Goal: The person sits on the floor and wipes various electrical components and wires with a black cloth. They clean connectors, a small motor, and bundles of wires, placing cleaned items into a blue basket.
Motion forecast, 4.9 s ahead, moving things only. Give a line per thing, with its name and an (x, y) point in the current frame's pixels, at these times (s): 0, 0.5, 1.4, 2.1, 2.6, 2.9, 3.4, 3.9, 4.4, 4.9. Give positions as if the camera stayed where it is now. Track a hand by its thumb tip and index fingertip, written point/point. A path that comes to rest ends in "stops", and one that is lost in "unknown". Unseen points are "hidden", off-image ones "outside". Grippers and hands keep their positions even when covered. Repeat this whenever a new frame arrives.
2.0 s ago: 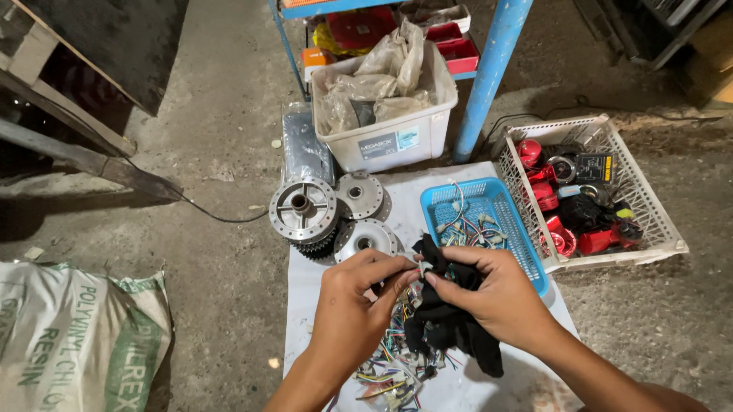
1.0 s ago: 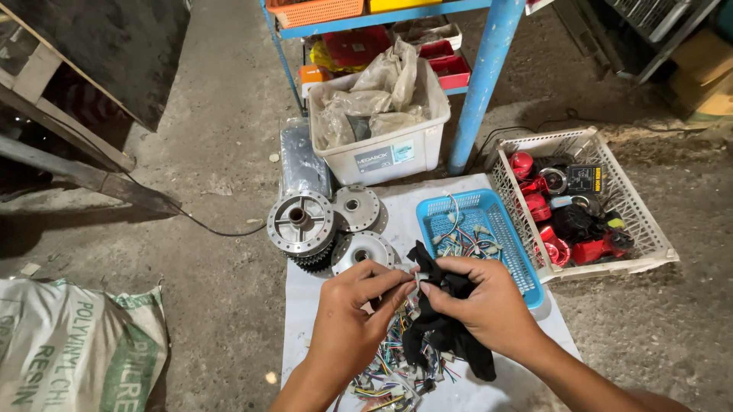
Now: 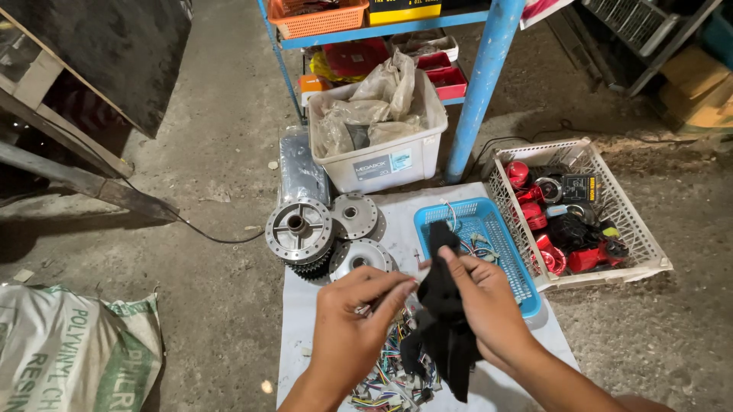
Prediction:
black cloth: (444, 315) (443, 325) (489, 332) (475, 355) (445, 357) (421, 375) (398, 368) (424, 346) (425, 359) (423, 357)
white connector with colored wires: (410, 283) (405, 286) (466, 262) (476, 276) hidden hidden hidden hidden hidden hidden
left hand: (410, 291)/(416, 281) (394, 294)/(400, 285) (461, 296)/(457, 286) (476, 288)/(477, 285) (436, 281)/(401, 260) (389, 301)/(362, 277) (355, 341)/(339, 338) (352, 339)/(338, 325) (356, 371)/(349, 358) (364, 343)/(359, 344)
right hand: (445, 254)/(424, 270) (428, 290)/(436, 305) (482, 282)/(468, 292) (484, 358)/(475, 354) (455, 349)/(462, 363) (427, 354)/(416, 342) (386, 336)/(387, 335) (390, 362)/(400, 357) (378, 367)/(385, 358) (375, 360)/(378, 357)

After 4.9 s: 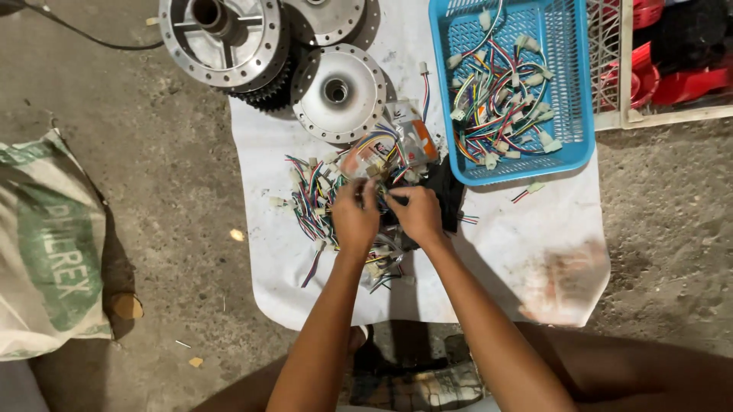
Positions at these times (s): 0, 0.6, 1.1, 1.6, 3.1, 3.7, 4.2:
black cloth: (446, 195) (419, 221) (501, 311) (603, 388) (571, 367) (629, 394) outside
tan connector with colored wires: (373, 189) (371, 140) (411, 139) (465, 276) (441, 242) (475, 280) (457, 290)
left hand: (373, 183)/(366, 182) (380, 138)/(371, 118) (435, 193)/(424, 72) (502, 359)/(487, 170) (468, 303)/(455, 162) (507, 337)/(509, 209) (477, 332)/(481, 249)
right hand: (387, 199)/(390, 194) (397, 185)/(391, 179) (502, 215)/(450, 194) (583, 286)/(526, 254) (508, 330)/(507, 321) (611, 263)/(670, 227) (524, 368)/(497, 343)

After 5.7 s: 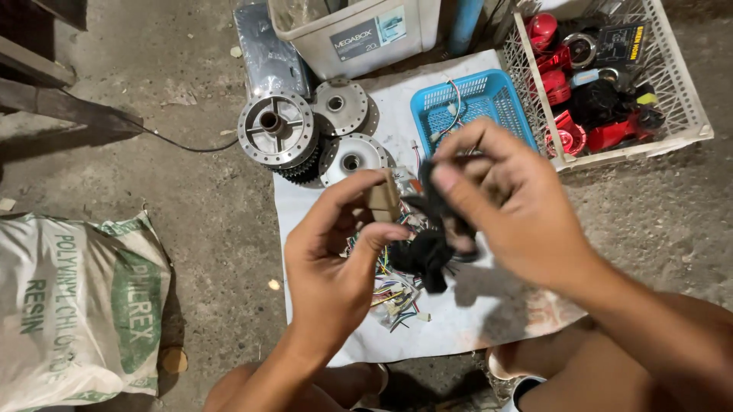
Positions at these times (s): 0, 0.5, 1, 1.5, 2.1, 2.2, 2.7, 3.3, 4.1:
black cloth: (429, 235) (430, 230) (428, 238) (420, 250) (414, 257) (410, 257) (419, 246) (414, 246) (421, 240)
tan connector with colored wires: (383, 200) (374, 202) (391, 208) (371, 200) (359, 198) (362, 198) (377, 207) (378, 210) (386, 200)
left hand: (403, 228)/(386, 178) (399, 231)/(374, 179) (415, 237)/(393, 182) (393, 225)/(374, 184) (376, 224)/(350, 185) (349, 213)/(350, 187) (385, 218)/(381, 200) (395, 215)/(384, 194) (392, 213)/(390, 183)
right hand: (436, 182)/(438, 170) (419, 216)/(417, 186) (423, 213)/(418, 186) (409, 232)/(395, 204) (404, 250)/(387, 209) (405, 240)/(391, 204) (407, 241)/(399, 215) (406, 245)/(403, 222) (413, 235)/(398, 214)

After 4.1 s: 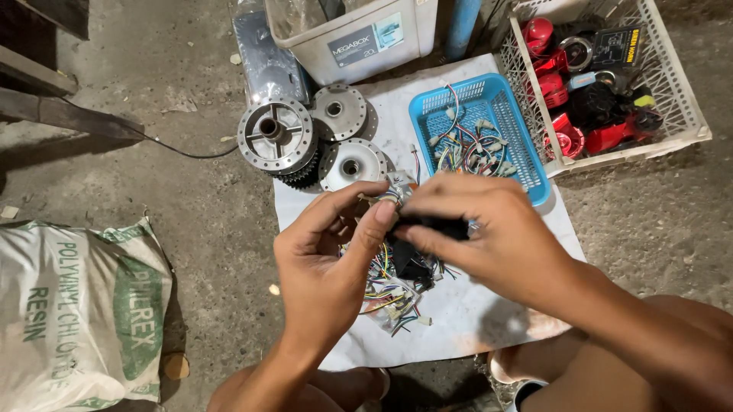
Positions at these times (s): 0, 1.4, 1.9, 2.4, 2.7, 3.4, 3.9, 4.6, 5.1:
black cloth: (418, 243) (434, 235) (427, 245) (425, 245) (422, 247) (423, 253) (421, 252) (422, 252) (413, 263)
tan connector with colored wires: (383, 204) (384, 211) (387, 215) (391, 220) (394, 229) (392, 226) (381, 208) (382, 212) (364, 202)
left hand: (389, 216)/(386, 187) (394, 226)/(391, 197) (402, 236)/(401, 199) (382, 222)/(402, 189) (388, 228)/(403, 197) (390, 227)/(409, 197) (384, 224)/(383, 186) (396, 235)/(381, 205) (365, 213)/(361, 197)
right hand: (411, 238)/(395, 217) (437, 208)/(434, 188) (415, 221)/(407, 191) (413, 215)/(402, 195) (413, 226)/(397, 204) (413, 222)/(407, 204) (410, 223)/(405, 202) (415, 221)/(409, 202) (405, 248)/(393, 229)

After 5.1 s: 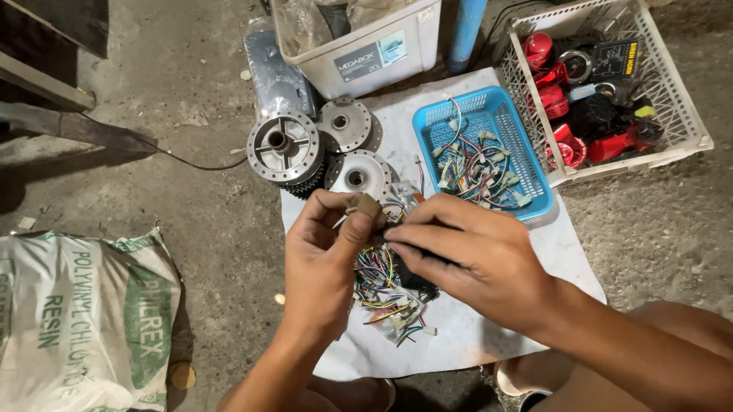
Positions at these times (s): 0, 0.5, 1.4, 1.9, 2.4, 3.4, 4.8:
black cloth: (412, 269) (419, 262) (422, 264) (420, 262) (420, 261) (429, 252) (430, 258)
tan connector with colored wires: (365, 209) (375, 217) (369, 216) (377, 219) (385, 216) (385, 220) (398, 232)
left hand: (366, 220)/(363, 205) (387, 235)/(357, 217) (379, 231)/(351, 216) (399, 236)/(387, 183) (385, 232)/(390, 193) (385, 228)/(392, 193) (386, 231)/(381, 229)
right hand: (404, 254)/(393, 235) (408, 258)/(399, 230) (403, 256)/(394, 232) (412, 238)/(406, 215) (416, 228)/(410, 207) (423, 211)/(412, 192) (420, 227)/(407, 206)

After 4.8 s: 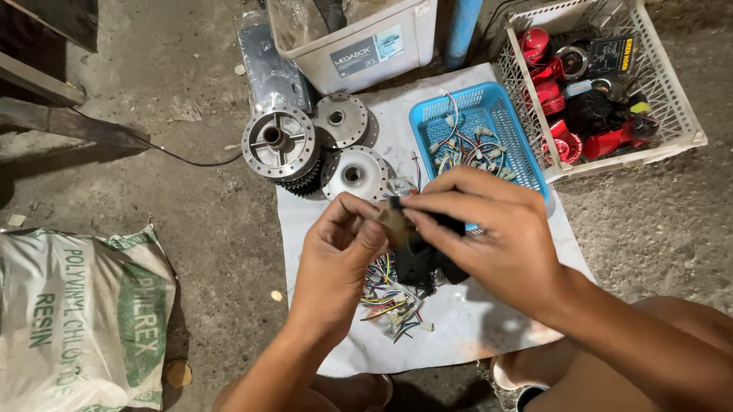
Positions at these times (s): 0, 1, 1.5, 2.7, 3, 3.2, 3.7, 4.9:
black cloth: (426, 252) (419, 251) (419, 270) (478, 275) (492, 212) (499, 206) (387, 222) (459, 177)
tan connector with colored wires: (394, 225) (397, 213) (361, 190) hidden hidden hidden hidden hidden
clear plastic packet of wires: (400, 187) (400, 187) (400, 187) (400, 187) (400, 187) hidden hidden (391, 169)
left hand: (382, 225)/(377, 223) (386, 218)/(398, 189) (341, 190)/(355, 172) (463, 155)/(464, 164) (487, 280)/(494, 235) (439, 245)/(438, 243) (357, 185)/(376, 186) (367, 176)/(375, 170)
right hand: (417, 221)/(403, 199) (417, 208)/(409, 192) (400, 247)/(386, 234) (498, 261)/(492, 255) (514, 148)/(514, 127) (546, 118)/(539, 123) (413, 215)/(393, 203) (461, 149)/(476, 90)

